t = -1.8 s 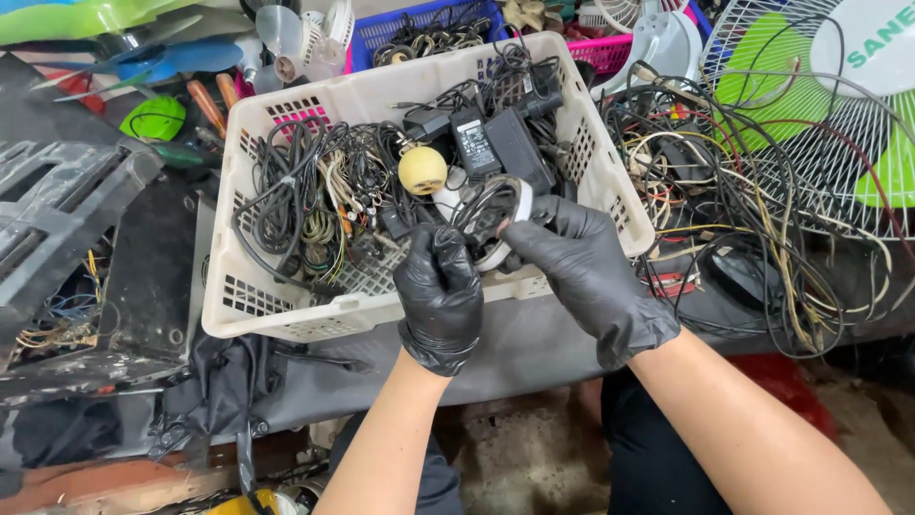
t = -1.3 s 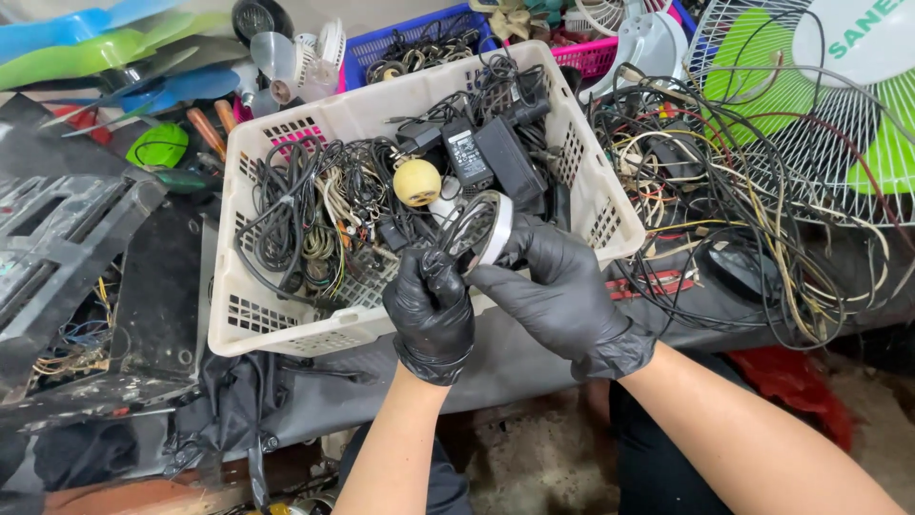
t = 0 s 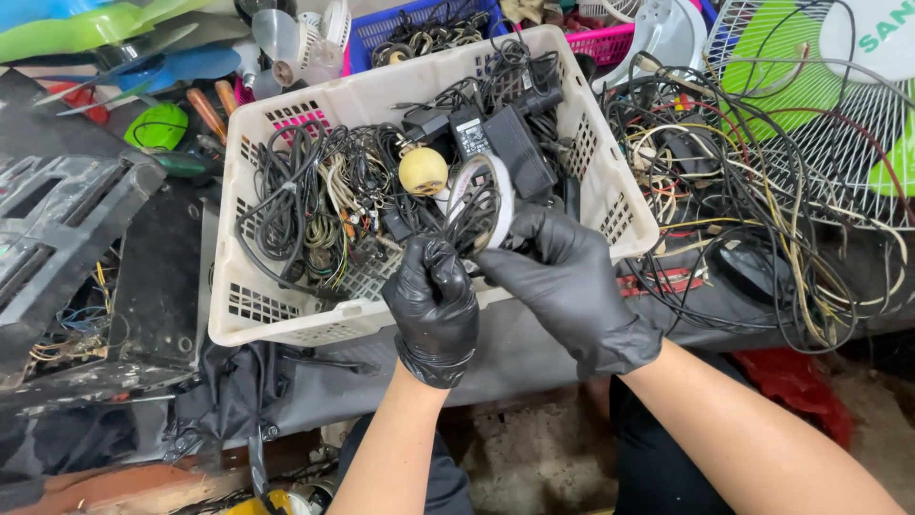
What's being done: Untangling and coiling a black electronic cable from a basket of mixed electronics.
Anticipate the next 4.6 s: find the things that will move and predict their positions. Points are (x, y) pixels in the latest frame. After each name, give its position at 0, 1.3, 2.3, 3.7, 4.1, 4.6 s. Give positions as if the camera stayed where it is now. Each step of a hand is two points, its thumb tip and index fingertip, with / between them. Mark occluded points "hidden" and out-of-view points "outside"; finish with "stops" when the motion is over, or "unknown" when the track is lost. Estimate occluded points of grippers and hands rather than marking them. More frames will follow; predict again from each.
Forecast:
coiled black cable: (457, 229) (440, 258) (433, 253) (447, 248) (440, 254) (410, 228)
thin roll of white tape: (480, 205) (481, 230) (480, 251) (477, 248) (474, 242) (466, 229)
left hand: (426, 247)/(443, 268) (408, 270)/(431, 270) (410, 279)/(425, 283) (400, 268)/(425, 277) (413, 254)/(434, 263) (379, 241)/(397, 229)
right hand: (462, 253)/(487, 250) (470, 261)/(483, 282) (499, 243)/(495, 278) (495, 265)/(496, 275) (470, 292)/(467, 284) (475, 267)/(473, 282)

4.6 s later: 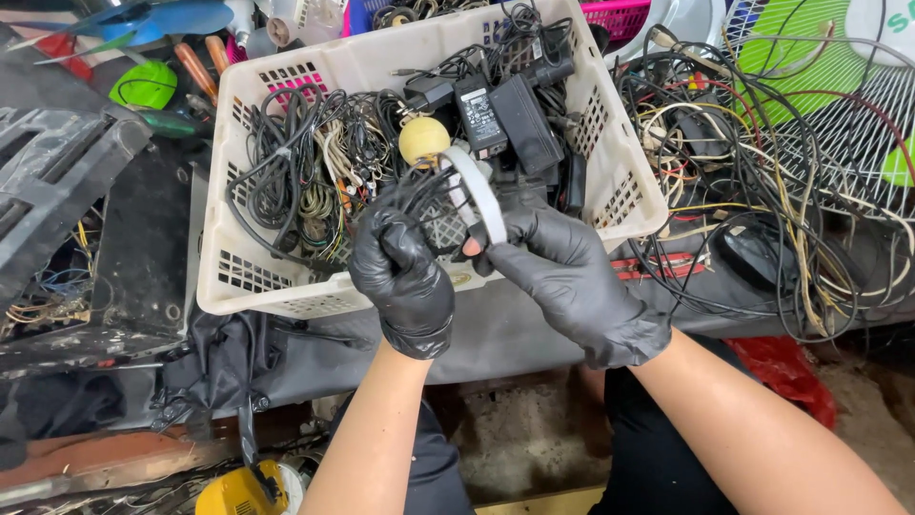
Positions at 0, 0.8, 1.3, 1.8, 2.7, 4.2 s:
coiled black cable: (412, 197) (411, 198) (423, 199) (398, 189) (395, 189) (408, 201)
thin roll of white tape: (470, 200) (462, 249) (464, 251) (461, 250) (451, 251) (461, 258)
left hand: (379, 210)/(397, 198) (377, 228)/(403, 236) (387, 220)/(415, 227) (373, 208)/(409, 238) (361, 196)/(391, 238) (382, 219)/(410, 256)
right hand: (479, 241)/(476, 257) (471, 273)/(465, 281) (472, 269)/(481, 289) (485, 260)/(484, 288) (482, 262)/(476, 269) (480, 274)/(483, 282)

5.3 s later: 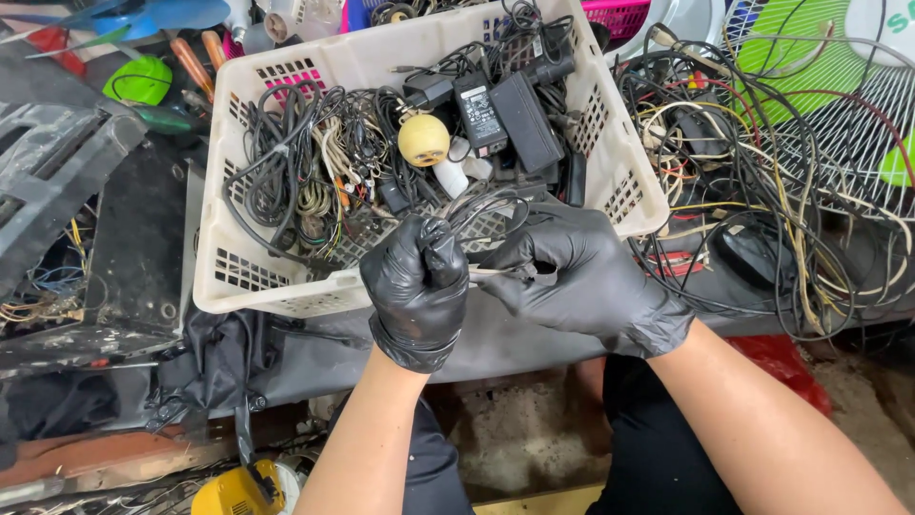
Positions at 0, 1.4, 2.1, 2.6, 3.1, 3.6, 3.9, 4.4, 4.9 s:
right hand: (465, 258)/(480, 269) (470, 274)/(484, 273) (498, 247)/(501, 269) (489, 246)/(504, 270) (490, 235)/(492, 252) (505, 255)/(505, 270) (509, 245)/(504, 263) (507, 240)/(516, 266) (499, 250)/(502, 268)

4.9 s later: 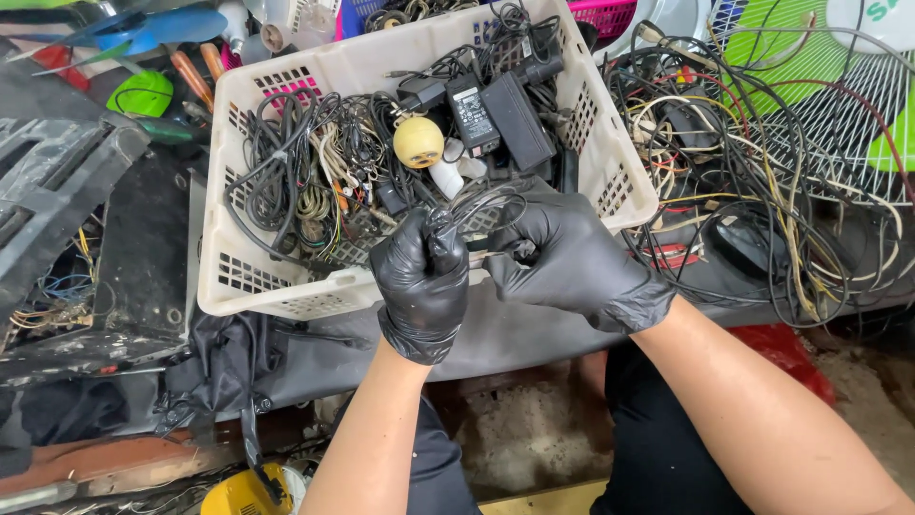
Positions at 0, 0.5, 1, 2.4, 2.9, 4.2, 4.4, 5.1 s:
coiled black cable: (463, 209) (398, 174) (442, 184) (438, 192) (451, 198) stops
thin roll of white tape: (480, 235) (469, 190) (479, 168) (469, 228) (480, 232) stops
left hand: (435, 218)/(450, 244) (371, 178)/(389, 150) (393, 198)/(416, 200) (412, 194)/(414, 202) (414, 206)/(417, 214) (441, 208)/(447, 226) (433, 205)/(442, 231) (417, 199)/(418, 231)
right hand: (492, 242)/(494, 259) (494, 207)/(502, 220) (494, 186)/(486, 178) (493, 243)/(511, 253) (510, 228)/(511, 249) (501, 245)/(516, 252) (514, 242)/(519, 255) (499, 244)/(517, 256)

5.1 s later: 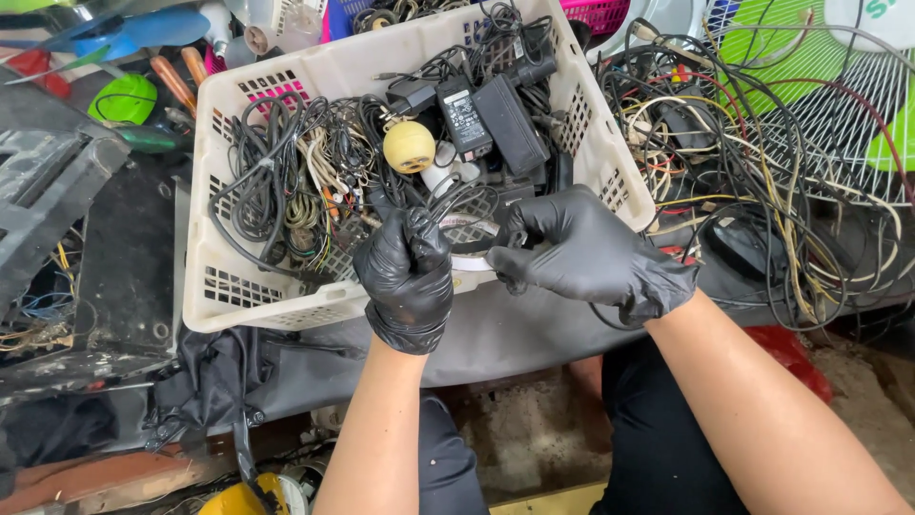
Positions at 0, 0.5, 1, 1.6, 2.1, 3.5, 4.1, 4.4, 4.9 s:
coiled black cable: (437, 209) (436, 206) (421, 206) (425, 202) (434, 208) (435, 209) (414, 205) (414, 203) (435, 207)
thin roll of white tape: (467, 243) (466, 241) (460, 236) (465, 237) (465, 241) (466, 243) (445, 204) (442, 205) (451, 207)
left hand: (404, 214)/(406, 246) (413, 215)/(420, 227) (404, 214)/(413, 217) (402, 215)/(418, 228) (405, 216)/(414, 247) (411, 219)/(428, 225) (380, 217)/(398, 230) (385, 218)/(408, 236) (410, 217)/(421, 248)
right hand: (491, 258)/(510, 271) (487, 265)/(502, 268) (493, 255)/(492, 249) (491, 260)/(496, 254) (492, 246)/(500, 252) (496, 260)/(504, 258) (484, 198)/(487, 186) (478, 203)/(480, 186) (483, 200)/(488, 194)

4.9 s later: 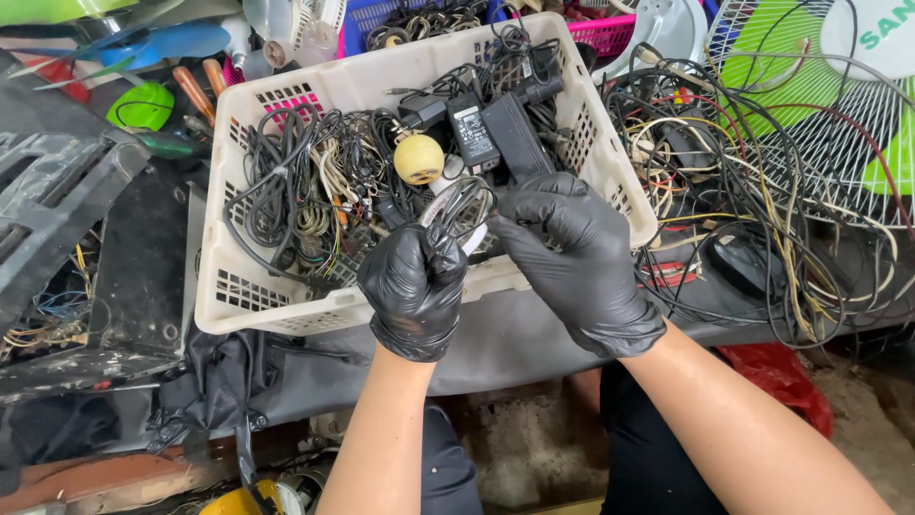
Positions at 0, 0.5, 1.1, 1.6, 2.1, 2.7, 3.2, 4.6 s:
coiled black cable: (446, 217) (441, 212) (435, 210) (441, 213) (433, 213) (421, 215) (403, 185) (458, 212)
thin roll of white tape: (462, 217) (463, 219) (458, 218) (461, 219) (458, 222) (464, 226) (470, 224) (502, 172)
left hand: (422, 226)/(431, 257) (411, 224)/(416, 252) (412, 221)/(414, 219) (414, 229)/(428, 243) (403, 226)/(407, 227) (378, 229)/(401, 248) (391, 209)/(394, 190) (460, 202)/(455, 182)
right hand: (492, 212)/(498, 206) (499, 205)/(501, 215) (504, 196)/(501, 192) (480, 223)/(485, 207) (497, 206)/(495, 214) (515, 179)/(524, 195) (480, 236)/(490, 251) (492, 209)/(492, 209)

